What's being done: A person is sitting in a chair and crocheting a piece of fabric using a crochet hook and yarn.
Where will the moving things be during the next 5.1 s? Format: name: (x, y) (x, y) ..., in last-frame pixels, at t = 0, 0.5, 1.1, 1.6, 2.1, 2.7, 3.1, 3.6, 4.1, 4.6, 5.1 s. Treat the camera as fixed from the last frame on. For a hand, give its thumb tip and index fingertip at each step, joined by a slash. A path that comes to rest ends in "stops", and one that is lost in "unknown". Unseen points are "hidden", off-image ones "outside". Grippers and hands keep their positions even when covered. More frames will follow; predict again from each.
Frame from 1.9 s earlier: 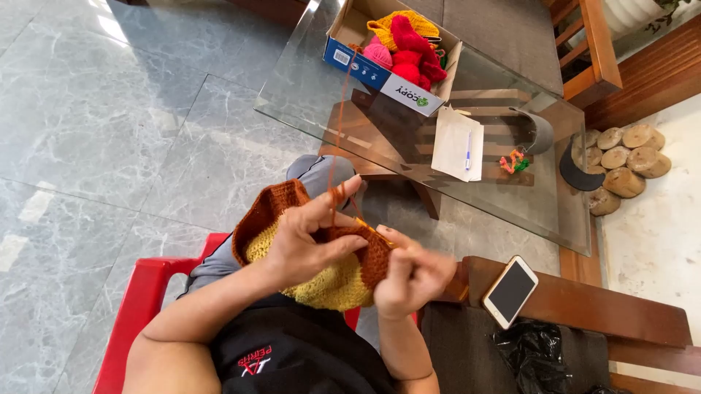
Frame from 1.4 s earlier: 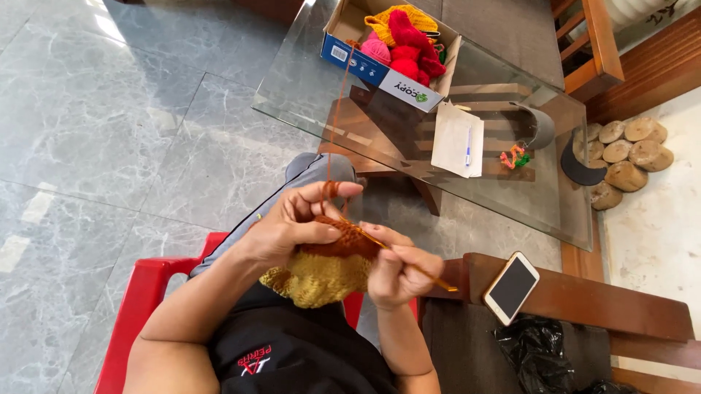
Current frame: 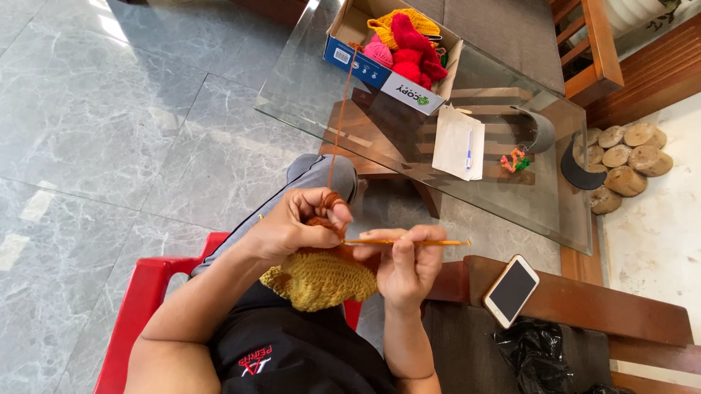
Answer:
orange crochet hook: (405, 243) (397, 227) (415, 231) (388, 232) (397, 223) (363, 230) (399, 252) (379, 240) (374, 238) (410, 244) (404, 243)
brown yarn strand: (336, 140) (331, 136) (336, 129) (339, 132) (337, 133) (336, 129) (332, 132) (335, 135) (350, 132) (333, 137) (334, 133)
left hand: (341, 242)/(347, 218) (334, 207)/(328, 211) (353, 242)/(338, 148) (352, 238)/(350, 167) (345, 229)/(350, 177) (348, 223)/(344, 170) (339, 222)/(340, 187) (349, 224)/(349, 183) (358, 235)/(357, 176) (346, 230)/(352, 197) (330, 202)/(324, 204)
right hand: (409, 243)/(409, 242) (399, 222)/(405, 223) (412, 230)/(420, 234) (382, 229)/(385, 237) (406, 220)/(409, 220) (350, 227)/(358, 235) (387, 246)/(391, 257) (365, 235)/(379, 240) (369, 236)/(376, 236) (411, 243)/(415, 245) (406, 239)/(412, 239)

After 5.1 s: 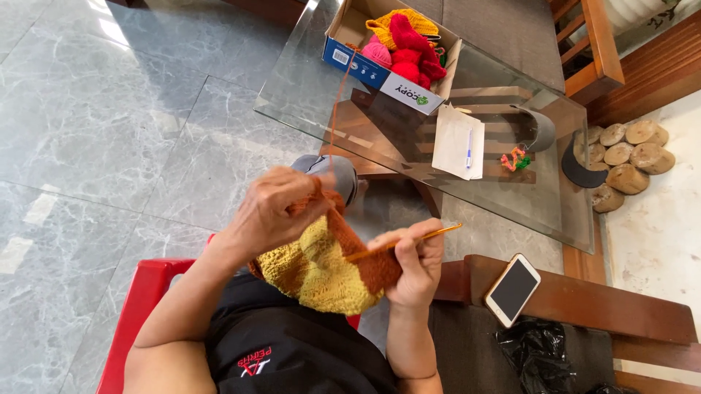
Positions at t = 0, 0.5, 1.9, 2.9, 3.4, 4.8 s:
orange crochet hook: (403, 242) (396, 258) (399, 243) (414, 243) (377, 256) (398, 249)
brown yarn strand: (332, 134) (350, 133) stops
left hand: (329, 202)/(323, 204) (324, 291)/(343, 167) (355, 239)/(349, 163) (346, 236)/(352, 184) (341, 233)/(348, 188) (364, 268)/(348, 162)
right hand: (405, 238)/(411, 238) (401, 257)/(405, 252) (399, 245)/(406, 245) (417, 242)/(414, 239) (369, 255)/(367, 256) (400, 249)/(406, 254)

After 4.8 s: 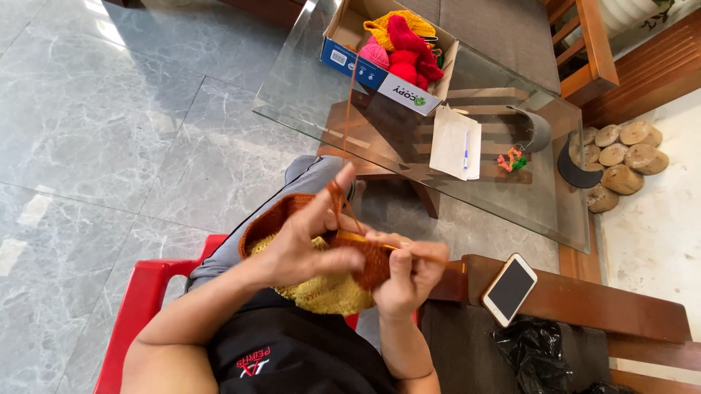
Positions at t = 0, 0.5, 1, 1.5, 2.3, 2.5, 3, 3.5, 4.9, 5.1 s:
orange crochet hook: (396, 248) (388, 246) (403, 243) (381, 243) (399, 238) (400, 232) (411, 251) (418, 249) (392, 309) (391, 313)
brown yarn strand: (345, 134) (348, 133) (343, 134) (351, 133) (349, 134) (359, 135) (359, 136) (330, 136) hidden hidden
left hand: (363, 268)/(347, 162) (355, 249)/(356, 172) (350, 246)/(360, 188) (357, 243)/(367, 191) (354, 249)/(361, 188) (338, 208)/(342, 177) (333, 213)/(347, 188) (324, 213)/(352, 187) unknown
right hand: (399, 249)/(405, 253) (383, 246)/(389, 245) (416, 246)/(418, 246) (377, 246)/(383, 244) (398, 236)/(401, 235) (403, 228)/(405, 229) (413, 249)/(416, 250) (420, 246)/(423, 247) (390, 314)/(388, 307) (389, 318)/(386, 311)

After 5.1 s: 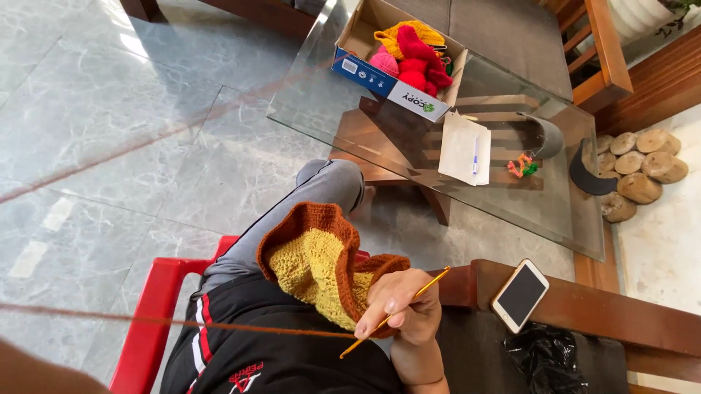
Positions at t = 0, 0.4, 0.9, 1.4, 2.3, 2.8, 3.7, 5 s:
orange crochet hook: (394, 312) (402, 312) (418, 211) (413, 221) (413, 244) (411, 181) (378, 228) (360, 233)
yellow and brown crocheted piece: (323, 265) (324, 266) (339, 254) (340, 253) (343, 263) (337, 235) (306, 243) (298, 252)
brown yarn strand: hidden hidden (216, 164) (294, 153) (286, 153) (285, 143) (268, 163) (256, 166)
right hand: (392, 317)/(390, 310) (402, 316)/(398, 311) (420, 207)/(419, 208) (419, 218)/(418, 218) (422, 239)/(418, 238) (427, 167)/(424, 173) (369, 222)/(367, 222) (353, 239)/(345, 236)

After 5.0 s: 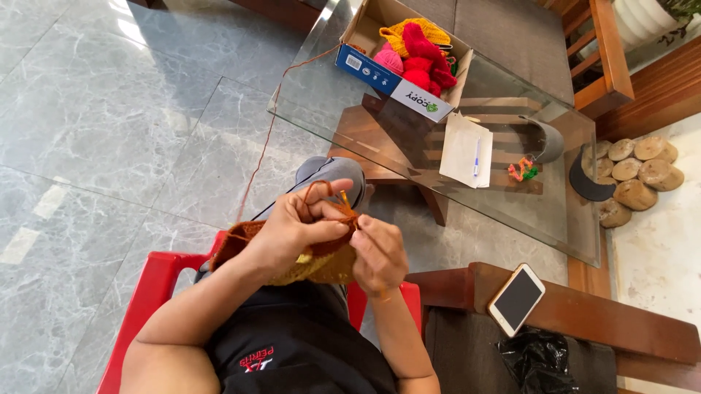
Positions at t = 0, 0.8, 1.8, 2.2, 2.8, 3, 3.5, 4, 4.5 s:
orange crochet hook: (364, 234) (392, 246) (408, 265) (389, 253) (395, 263) (404, 265) (386, 250) (390, 234) (415, 242)
yellow and brown crocheted piece: (300, 252) (306, 256) (306, 262) (301, 259) (306, 262) (305, 264) (300, 260) (311, 262) (311, 260)
left hand: (346, 229)/(350, 182) (350, 238)/(338, 161) (344, 241)/(341, 163) (360, 241)/(341, 171) (344, 236)/(347, 166) (336, 240)/(357, 182) (364, 243)/(353, 175) (349, 237)/(355, 183) (349, 233)/(354, 185)
right hand: (357, 240)/(349, 236) (384, 240)/(385, 240) (406, 263)/(405, 264) (376, 244)/(383, 246) (391, 264)/(390, 255) (400, 265)/(398, 261) (378, 244)/(381, 243) (397, 236)/(395, 233) (418, 240)/(413, 241)

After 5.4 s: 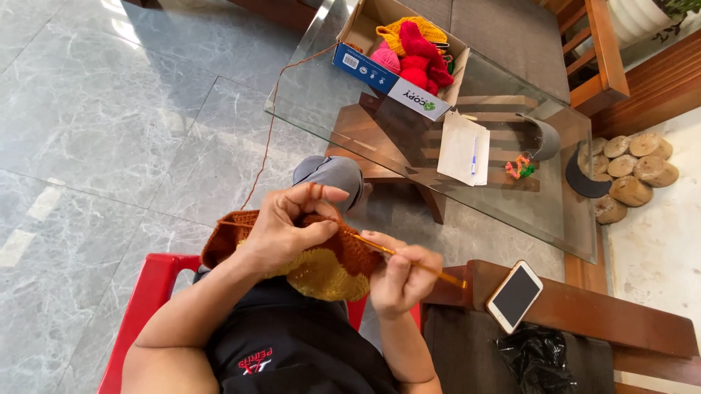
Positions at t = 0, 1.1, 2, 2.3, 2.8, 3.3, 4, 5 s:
orange crochet hook: (407, 258) (412, 245) (400, 239) (387, 257) (403, 258) (412, 252) (377, 246) (360, 245)
brown yarn strand: (265, 159) (260, 162) (262, 157) (287, 154) (279, 155) stops
left hand: (338, 230)/(343, 195) (346, 235)/(351, 204) (342, 252)/(341, 155) (364, 241)/(317, 155) (345, 242)/(331, 157) (342, 248)/(349, 166) (344, 248)/(345, 173) (342, 236)/(343, 179)
right hand: (403, 259)/(401, 258) (417, 247)/(415, 242) (403, 236)/(399, 237) (375, 249)/(380, 247) (398, 256)/(397, 251) (419, 255)/(414, 249) (380, 245)/(375, 252) (354, 251)/(352, 252)

